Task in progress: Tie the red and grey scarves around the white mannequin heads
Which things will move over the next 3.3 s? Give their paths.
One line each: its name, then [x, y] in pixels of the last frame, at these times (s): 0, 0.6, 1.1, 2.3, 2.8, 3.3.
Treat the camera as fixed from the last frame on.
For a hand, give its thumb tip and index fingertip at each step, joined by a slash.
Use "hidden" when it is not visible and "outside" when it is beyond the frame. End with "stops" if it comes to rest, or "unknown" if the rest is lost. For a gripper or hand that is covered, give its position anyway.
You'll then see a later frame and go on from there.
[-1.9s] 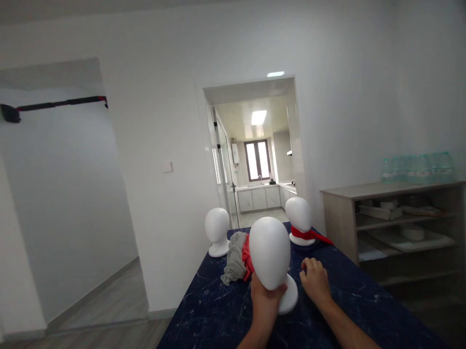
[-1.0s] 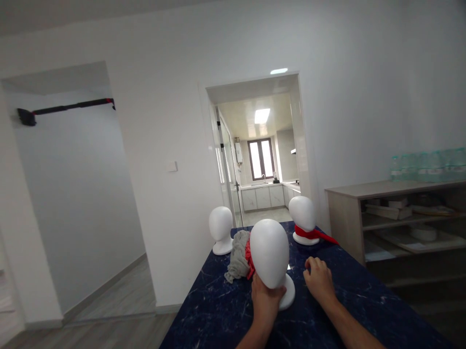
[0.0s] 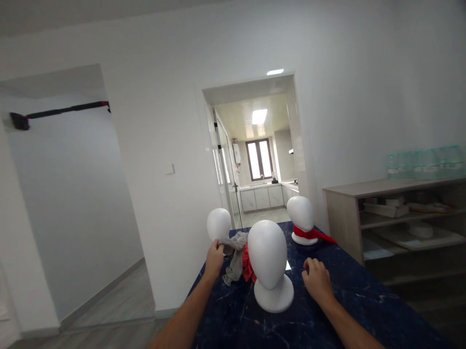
grey scarf: [234, 255] [194, 295] [228, 317] [244, 338] [335, 296] [328, 234]
left hand: [224, 243]/[227, 244] [189, 243]/[195, 241] [239, 275]/[248, 267] [283, 269]/[282, 279] [247, 193]/[258, 186] [235, 187]/[243, 182]
right hand: [308, 270]/[306, 270] [310, 267]/[309, 268] [240, 309]/[240, 276] outside/[238, 322] [332, 246]/[323, 241] [349, 240]/[345, 238]

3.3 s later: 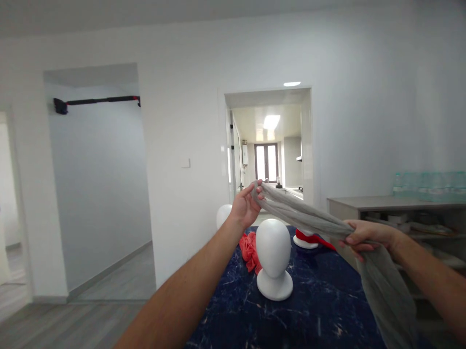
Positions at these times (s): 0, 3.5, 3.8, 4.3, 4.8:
grey scarf: [331, 230] [280, 283] [278, 284] [281, 305] [277, 300]
left hand: [255, 185]/[262, 181] [288, 293]/[287, 285] [287, 291]/[285, 283] [280, 291]/[282, 282] unknown

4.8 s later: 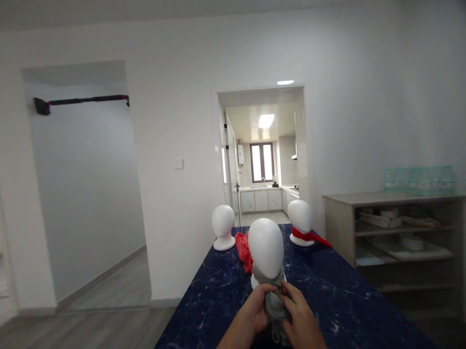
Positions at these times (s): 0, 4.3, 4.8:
white mannequin head: [266, 251] [319, 237] [317, 236]
grey scarf: [275, 301] [350, 269] [319, 256]
right hand: [288, 319]/[275, 295] [315, 249]/[321, 245] [322, 265]/[328, 257]

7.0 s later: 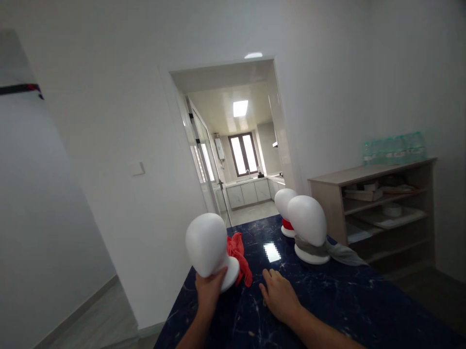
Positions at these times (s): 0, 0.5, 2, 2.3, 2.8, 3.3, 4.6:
white mannequin head: [209, 250] [245, 277] [254, 276] stops
red scarf: [239, 257] hidden [214, 276] [202, 313] [201, 318] [207, 332] [215, 294]
left hand: [224, 267]/[213, 263] [265, 307]/[249, 281] [210, 323]/[217, 304] outside outside/[219, 334] outside [228, 210]/[229, 221]
right hand: [264, 283]/[262, 279] [268, 280]/[256, 275] [289, 280]/[283, 276] [290, 280]/[284, 275] [290, 280]/[285, 276] [283, 317]/[275, 299] [283, 235]/[271, 245]

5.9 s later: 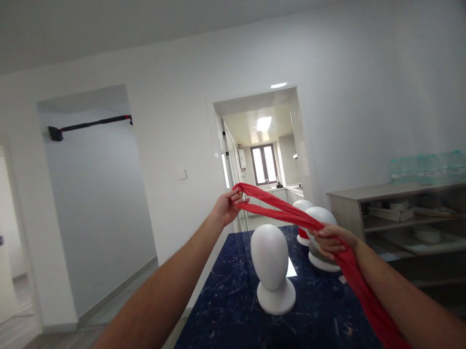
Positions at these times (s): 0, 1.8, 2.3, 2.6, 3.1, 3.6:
red scarf: [309, 223] [276, 304] [279, 306] [274, 305] [274, 295] [275, 297]
left hand: [239, 190]/[235, 193] [282, 301]/[282, 301] [281, 299]/[281, 301] [278, 300]/[280, 304] [277, 300]/[283, 295] [278, 309]/[283, 304]
right hand: [317, 234]/[316, 235] [292, 273]/[296, 279] [296, 293]/[299, 295] [278, 294]/[276, 300] [265, 302]/[269, 299] [280, 305]/[278, 299]

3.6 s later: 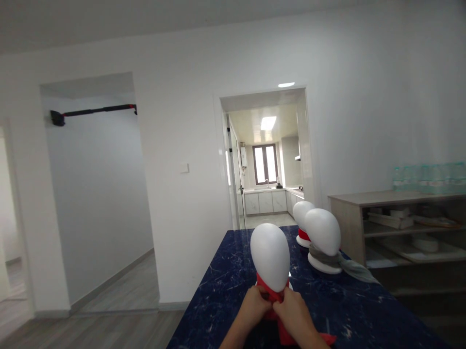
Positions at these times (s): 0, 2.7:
right hand: [278, 304]/[276, 298] [290, 337]/outside

